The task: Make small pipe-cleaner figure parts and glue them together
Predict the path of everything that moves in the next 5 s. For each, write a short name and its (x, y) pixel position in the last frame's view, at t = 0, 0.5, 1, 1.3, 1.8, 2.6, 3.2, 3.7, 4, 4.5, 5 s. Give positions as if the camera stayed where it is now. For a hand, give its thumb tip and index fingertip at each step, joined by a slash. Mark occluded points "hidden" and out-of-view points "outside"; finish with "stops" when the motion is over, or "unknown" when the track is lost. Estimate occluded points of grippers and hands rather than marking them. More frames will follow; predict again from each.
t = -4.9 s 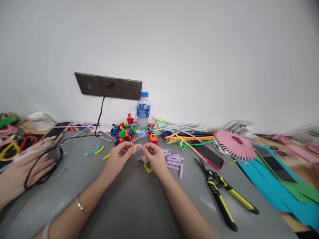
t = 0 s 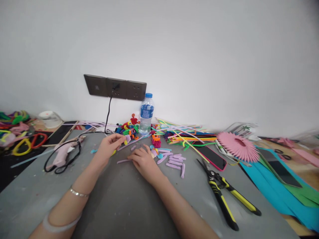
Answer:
lilac and yellow pipe-cleaner figure part: (127, 139) (127, 140) (136, 149) (138, 151) (139, 153) (140, 154) (140, 155) (130, 151) (131, 157) hidden hidden
short lilac pipe-cleaner piece: (125, 161) (143, 149) (149, 144) (147, 145) (146, 146) (147, 148) (149, 153) (147, 147) (149, 146) (146, 151) (146, 150)
left hand: (127, 137)/(125, 142) (128, 137)/(126, 142) (138, 147)/(135, 151) (139, 149)/(136, 153) (140, 150)/(137, 155) (140, 151)/(137, 155) (140, 152)/(138, 156) (132, 149)/(129, 154) (133, 152)/(130, 156) (144, 155)/(139, 160) (144, 155)/(139, 160)
right hand: (132, 159)/(126, 159) (145, 153)/(142, 153) (147, 147)/(146, 146) (143, 150)/(146, 149) (142, 151)/(146, 151) (143, 152)/(146, 153) (144, 154)/(147, 154) (145, 150)/(147, 150) (145, 149)/(147, 150) (142, 154)/(143, 155) (144, 152)/(144, 153)

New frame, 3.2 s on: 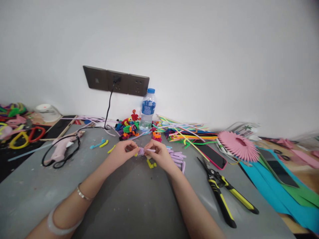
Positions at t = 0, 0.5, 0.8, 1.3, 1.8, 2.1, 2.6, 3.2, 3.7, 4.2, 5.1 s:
lilac and yellow pipe-cleaner figure part: (141, 152) (131, 147) (131, 153) hidden hidden hidden hidden hidden hidden hidden hidden
short lilac pipe-cleaner piece: (150, 150) (148, 144) (150, 144) (147, 148) (148, 147) (149, 148) (144, 148) (149, 150) (150, 158) (149, 152) (145, 150)
left hand: (141, 149)/(138, 153) (132, 146)/(129, 150) (133, 148)/(130, 153) (145, 153)/(140, 157) (145, 152)/(139, 156) (144, 150)/(139, 156) (141, 143)/(139, 148) (145, 149)/(140, 155) (149, 168)/(139, 172) (148, 161)/(141, 164) (144, 149)/(142, 155)
right hand: (144, 151)/(148, 151) (146, 147)/(148, 147) (145, 146)/(147, 147) (143, 151)/(143, 152) (145, 149)/(145, 150) (145, 149)/(146, 149) (142, 149)/(144, 153) (145, 151)/(147, 152) (147, 166)/(147, 166) (146, 155)/(148, 154) (144, 147)/(146, 149)

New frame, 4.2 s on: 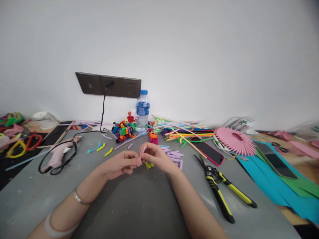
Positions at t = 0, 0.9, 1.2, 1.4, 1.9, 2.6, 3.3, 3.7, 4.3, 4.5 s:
short lilac pipe-cleaner piece: (143, 153) (139, 151) (138, 149) (140, 151) (138, 149) (138, 151) (137, 148) (138, 149) (139, 150) (139, 159)
left hand: (143, 161)/(137, 165) (139, 150)/(137, 156) (137, 148)/(136, 153) (139, 149)/(138, 156) (138, 148)/(135, 154) (138, 147)/(136, 154) (137, 145)/(136, 151) (138, 148)/(136, 152) (138, 149)/(137, 154) (141, 157)/(136, 164)
right hand: (140, 155)/(143, 155) (139, 148)/(141, 150) (139, 150)/(139, 153) (141, 148)/(142, 149) (139, 150)/(140, 153) (140, 151)/(136, 159) (137, 149)/(139, 152) (139, 146)/(140, 150) (140, 146)/(141, 150) (140, 155)/(142, 158)

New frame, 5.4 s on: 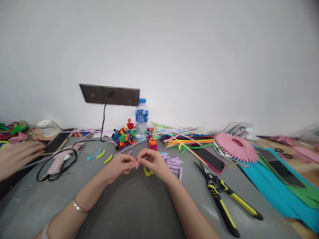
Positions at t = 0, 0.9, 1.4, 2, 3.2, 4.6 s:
short lilac pipe-cleaner piece: (137, 163) (136, 159) (135, 156) (135, 158) (135, 159) (132, 171)
left hand: (140, 163)/(136, 169) (136, 155)/(136, 158) (136, 154)/(136, 159) (137, 158)/(137, 159) (137, 158)/(137, 160) (126, 153)/(126, 153)
right hand: (137, 159)/(138, 160) (139, 157)/(138, 160) (139, 158)/(137, 158) (139, 158)/(139, 160) (140, 158)/(140, 159) (136, 170)/(136, 170)

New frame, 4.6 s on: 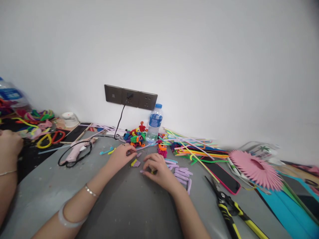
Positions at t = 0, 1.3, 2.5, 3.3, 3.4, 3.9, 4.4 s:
short yellow pipe-cleaner piece: (154, 177) (154, 177) (151, 180) (151, 173) (152, 175) (146, 165) (147, 172)
tiny yellow pipe-cleaner piece: hidden hidden hidden hidden hidden (160, 178) (155, 173)
left hand: (136, 153)/(136, 153) (140, 163)/(135, 167) (132, 151)/(130, 152) (151, 177)/(151, 174) (152, 176)/(152, 175) (144, 164)/(143, 165) (146, 170)/(145, 173)
right hand: (144, 172)/(144, 171) (150, 168)/(143, 165) (157, 183)/(154, 183) (155, 175)/(154, 173) (156, 176)/(154, 174) (162, 182)/(161, 184) (157, 175)/(156, 173)

